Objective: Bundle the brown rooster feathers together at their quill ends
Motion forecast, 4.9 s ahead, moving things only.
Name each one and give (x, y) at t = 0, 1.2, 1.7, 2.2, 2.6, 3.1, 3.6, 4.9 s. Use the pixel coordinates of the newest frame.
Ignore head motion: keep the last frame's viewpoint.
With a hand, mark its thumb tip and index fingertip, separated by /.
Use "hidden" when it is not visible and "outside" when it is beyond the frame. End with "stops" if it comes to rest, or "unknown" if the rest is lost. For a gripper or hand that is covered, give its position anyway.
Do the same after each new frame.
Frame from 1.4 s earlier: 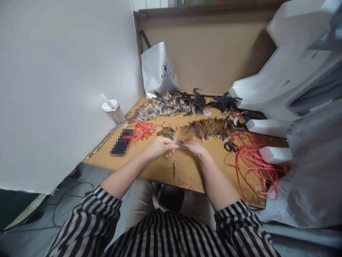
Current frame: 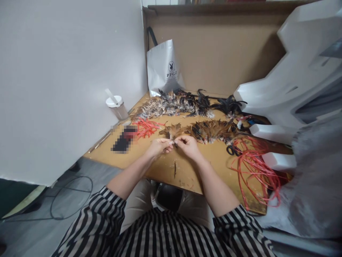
bunch of brown rooster feathers: (175, 134) (178, 138) (171, 140) (170, 139) (169, 142) (167, 143) stops
left hand: (175, 142)/(173, 146) (174, 150)/(173, 151) (170, 155)/(170, 156) (166, 149)/(170, 151) (170, 154)/(169, 153) (171, 155)/(169, 155) (168, 153)/(166, 154) (165, 155)/(167, 154)
right hand: (176, 141)/(175, 143) (174, 146)/(176, 148) (172, 147)/(172, 148) (171, 149)/(170, 151) (170, 153)/(171, 156) (169, 149)/(169, 152) (169, 153)/(168, 153) (169, 153)/(165, 153)

